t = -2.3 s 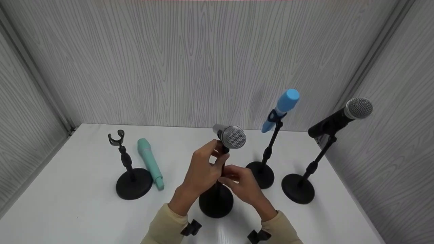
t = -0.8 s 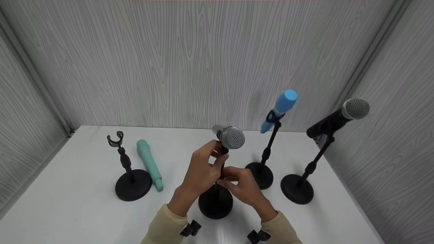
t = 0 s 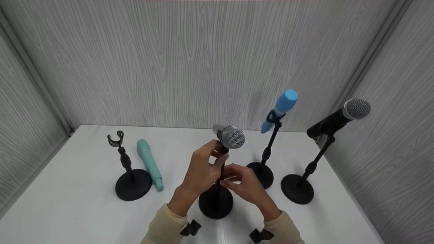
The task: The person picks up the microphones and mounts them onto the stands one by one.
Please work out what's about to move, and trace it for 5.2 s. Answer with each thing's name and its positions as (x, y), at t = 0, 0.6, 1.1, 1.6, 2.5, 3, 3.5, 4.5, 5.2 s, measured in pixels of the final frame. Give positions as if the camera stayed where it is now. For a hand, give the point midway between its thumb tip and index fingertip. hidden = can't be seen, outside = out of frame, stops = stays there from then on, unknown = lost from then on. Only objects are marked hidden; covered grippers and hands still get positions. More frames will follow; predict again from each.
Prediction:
left hand: (225, 149) (225, 149) (226, 150) (226, 149) (226, 150) (227, 150) (227, 150) (225, 157) (214, 180)
right hand: (217, 173) (216, 173) (216, 173) (216, 174) (216, 173) (216, 174) (216, 173) (222, 177) (220, 189)

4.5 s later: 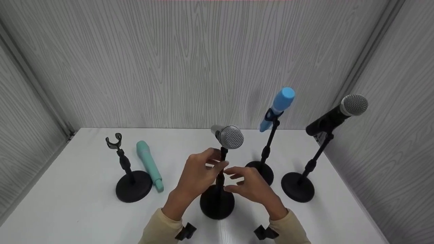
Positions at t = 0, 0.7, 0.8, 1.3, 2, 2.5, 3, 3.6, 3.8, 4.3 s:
black stand with silver microphone: (221, 172) (221, 172) (221, 172) (221, 172) (221, 172) (221, 172) (222, 168) (224, 159) (224, 156) (224, 145)
left hand: (224, 157) (214, 180) (213, 182) (211, 192) (211, 201) (211, 202) (210, 197) (211, 190) (211, 187) (212, 177)
right hand: (221, 176) (220, 189) (220, 190) (219, 197) (218, 201) (217, 201) (218, 196) (220, 190) (219, 187) (221, 177)

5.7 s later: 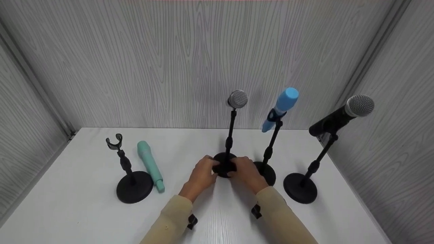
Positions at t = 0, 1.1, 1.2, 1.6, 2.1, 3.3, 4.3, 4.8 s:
teal microphone: (151, 165) (151, 165) (151, 165) (151, 165) (151, 165) (165, 169) (176, 167) (181, 165)
left hand: (216, 166) (165, 183) (159, 186) (133, 191) (123, 193) (123, 180) (130, 177) (134, 176)
right hand: (226, 166) (196, 170) (192, 170) (173, 165) (155, 165) (165, 169) (177, 169) (179, 166)

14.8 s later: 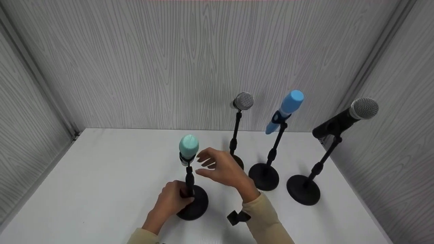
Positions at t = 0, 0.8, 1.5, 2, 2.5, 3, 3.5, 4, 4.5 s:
right hand: (193, 161) (186, 175) stops

